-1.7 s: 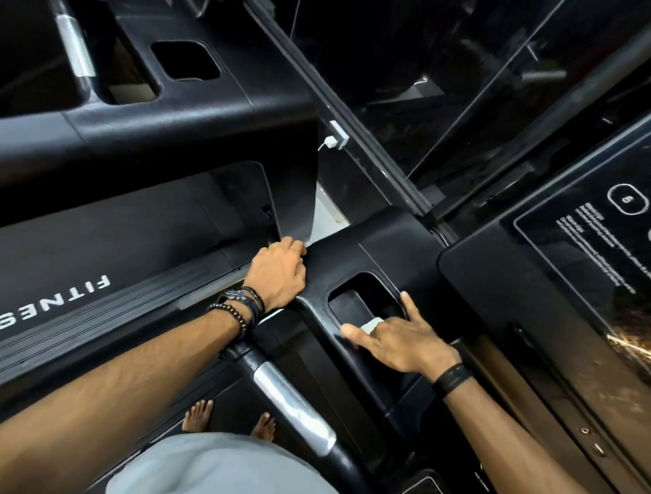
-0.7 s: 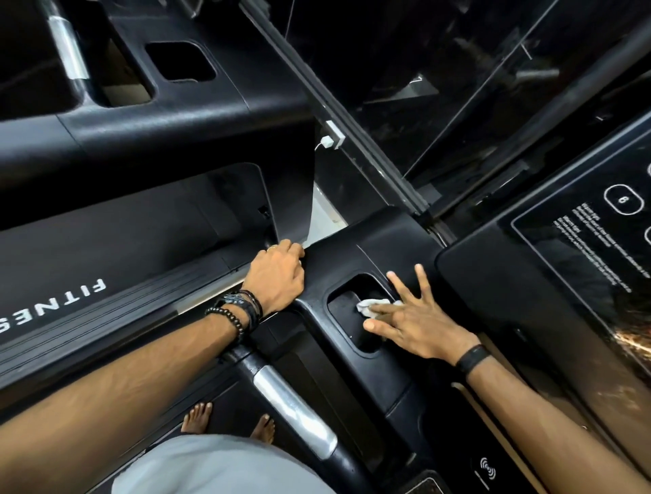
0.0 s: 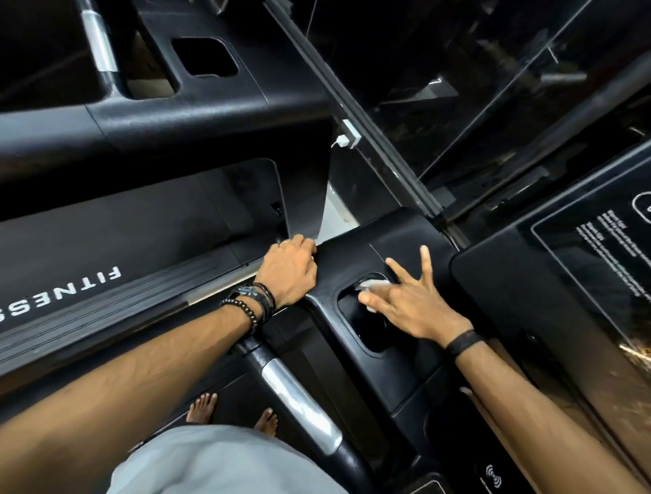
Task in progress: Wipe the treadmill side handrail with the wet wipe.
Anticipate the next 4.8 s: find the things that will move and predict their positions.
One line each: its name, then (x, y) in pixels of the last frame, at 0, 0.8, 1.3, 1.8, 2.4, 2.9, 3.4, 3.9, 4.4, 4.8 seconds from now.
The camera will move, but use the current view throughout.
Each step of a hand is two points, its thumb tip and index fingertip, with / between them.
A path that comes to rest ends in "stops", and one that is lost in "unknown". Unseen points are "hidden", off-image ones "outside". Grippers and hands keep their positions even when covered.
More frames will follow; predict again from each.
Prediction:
white wet wipe: (372, 287) (386, 297) (372, 280) (360, 280) (360, 291) (356, 293) (352, 296) (356, 297) (361, 299) (352, 327)
right hand: (358, 298)/(362, 305) (378, 313)/(378, 306) (385, 288)/(378, 268) (336, 277)/(338, 298) (390, 246)/(353, 266) (340, 288)/(338, 315) (339, 294)/(342, 308) (333, 306)/(340, 324) (347, 287)/(341, 333) (359, 312)/(356, 308)

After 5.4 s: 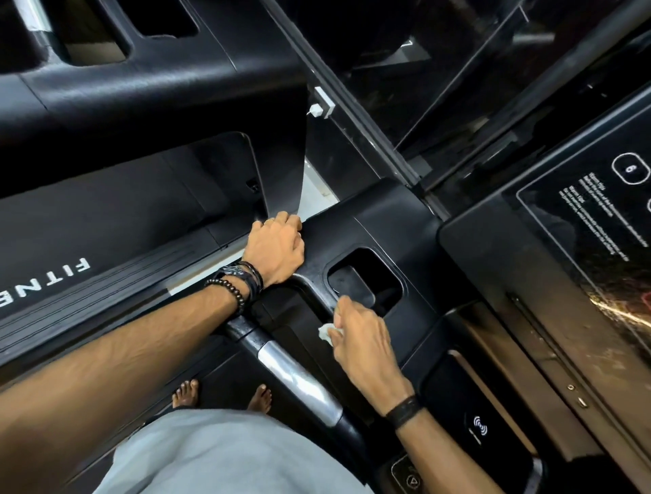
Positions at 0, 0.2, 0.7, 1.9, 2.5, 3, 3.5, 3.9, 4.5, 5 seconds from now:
white wet wipe: (329, 332) (365, 383) (350, 364) (301, 276) (251, 267) (225, 290) (234, 289) (213, 278) (246, 255) (225, 263)
left hand: (296, 235)/(293, 231) (296, 235)/(294, 231) (297, 235)/(294, 229) (210, 267)/(200, 280) (211, 273)/(194, 282) (200, 285)/(179, 286) (198, 286)/(172, 293) (194, 285)/(173, 296) (188, 284)/(171, 294) (161, 295)/(169, 293)
right hand: (329, 332)/(338, 323) (371, 375)/(381, 371) (354, 356)/(368, 353) (309, 263)/(306, 265) (262, 262)/(263, 267) (234, 286)/(236, 293) (248, 275)/(249, 280) (232, 265)/(231, 271) (223, 232)/(250, 252) (200, 232)/(235, 249)

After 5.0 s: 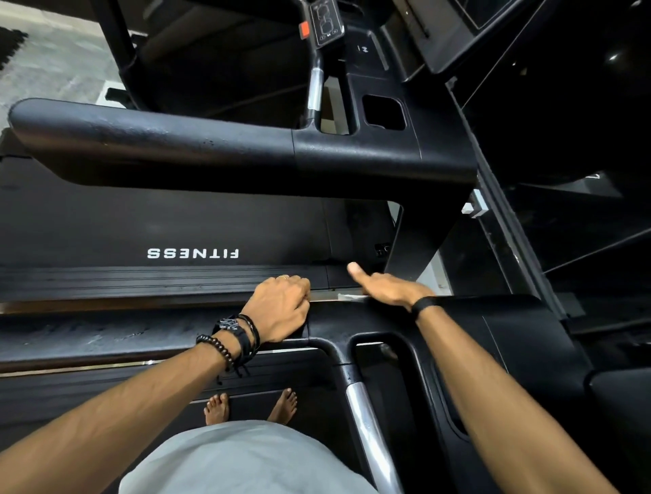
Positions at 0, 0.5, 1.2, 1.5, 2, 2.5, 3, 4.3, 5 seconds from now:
white wet wipe: (351, 297) (328, 297) (336, 317) (320, 311) (326, 319) (328, 321) (393, 328) (306, 325) (238, 317)
left hand: (303, 296)/(304, 299) (278, 290)/(267, 299) (281, 289)/(272, 300) (282, 290)/(274, 300) (284, 290)/(273, 302) (283, 290)/(272, 302) (302, 287)/(295, 296) (244, 285)/(240, 290) (186, 298)/(174, 312)
right hand: (349, 264)/(361, 291) (321, 268)/(333, 294) (340, 341)/(344, 304) (294, 349)/(328, 304) (296, 355)/(322, 310) (299, 360)/(336, 312) (367, 351)/(386, 320) (303, 360)/(314, 313) (221, 362)/(241, 311)

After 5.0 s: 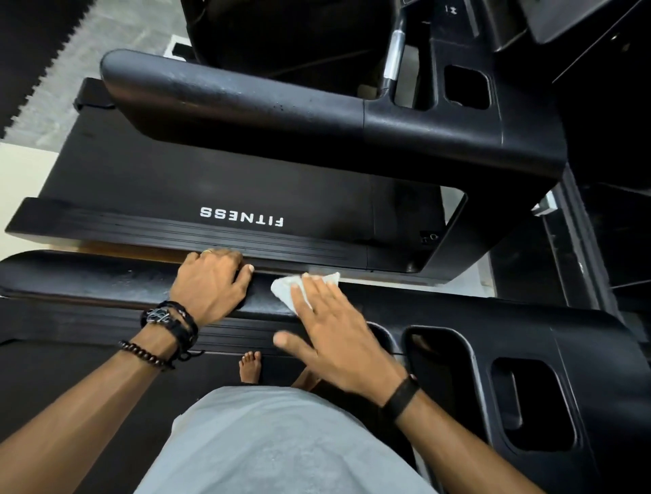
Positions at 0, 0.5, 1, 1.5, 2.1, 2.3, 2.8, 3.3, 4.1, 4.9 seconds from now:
white wet wipe: (298, 289) (294, 297) (322, 296) (331, 297) (307, 277) (289, 277) (303, 277) (309, 274) (281, 271) (316, 290)
left hand: (248, 263)/(235, 274) (247, 262)/(234, 273) (248, 261)/(235, 273) (248, 262)/(235, 274) (250, 261)/(237, 274) (252, 262)/(239, 273) (252, 261)/(240, 272) (251, 261)/(241, 272) (251, 259)/(241, 270) (228, 258)/(218, 269)
right hand: (281, 331)/(298, 283) (290, 338)/(306, 290) (313, 325)/(325, 286) (333, 317)/(333, 286) (287, 278)/(305, 282) (280, 286)/(297, 278) (305, 242)/(307, 289) (325, 227)/(314, 276) (272, 239)/(288, 271) (311, 281)/(307, 283)

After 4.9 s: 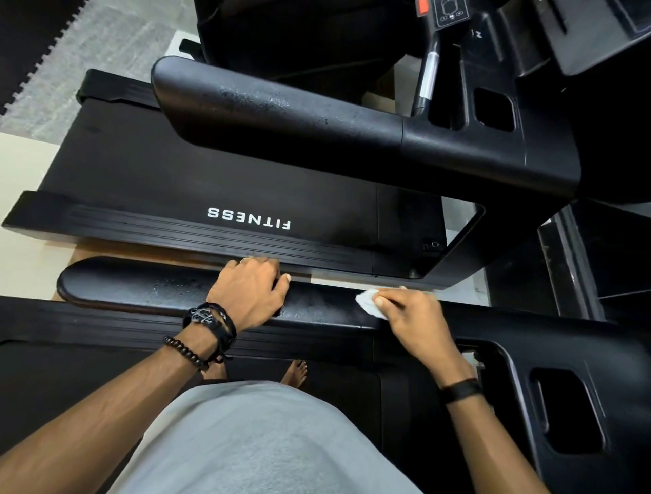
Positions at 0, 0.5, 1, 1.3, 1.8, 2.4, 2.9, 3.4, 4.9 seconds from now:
white wet wipe: (371, 303) (354, 293) (364, 300) (395, 301) (394, 296) (337, 291) (329, 306) (326, 300) (303, 316)
left hand: (286, 269)/(272, 280) (286, 270)/(272, 280) (286, 273)/(272, 282) (287, 272)/(271, 281) (287, 270)/(271, 281) (288, 269)/(273, 280) (289, 271)/(274, 279) (289, 270)/(273, 280) (228, 265)/(215, 277)
right hand: (367, 295)/(360, 296) (350, 306)/(355, 290) (355, 321)/(363, 296) (394, 312)/(397, 296) (387, 299)/(384, 290) (331, 315)/(337, 288) (325, 325)/(326, 300) (323, 325)/(327, 300) (299, 345)/(303, 310)

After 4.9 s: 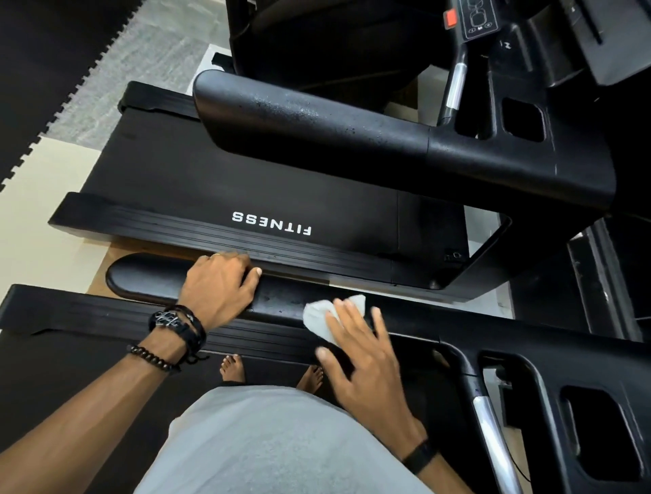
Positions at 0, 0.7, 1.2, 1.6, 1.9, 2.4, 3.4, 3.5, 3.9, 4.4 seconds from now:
white wet wipe: (328, 317) (374, 314) (370, 303) (352, 300) (323, 281) (307, 279) (295, 277) (303, 278) (296, 277) (287, 276)
left hand: (257, 265)/(243, 276) (270, 265)/(256, 274) (272, 264)/(258, 276) (272, 265)/(260, 275) (272, 265)/(259, 276) (271, 264)/(258, 277) stops
right hand: (323, 346)/(327, 311) (367, 326)/(372, 303) (374, 315)/(373, 298) (357, 314)/(351, 298) (330, 270)/(341, 312) (311, 241)/(307, 284) (294, 239)/(297, 285) (323, 238)/(308, 285) (289, 238)/(291, 282) (287, 247)/(296, 289)

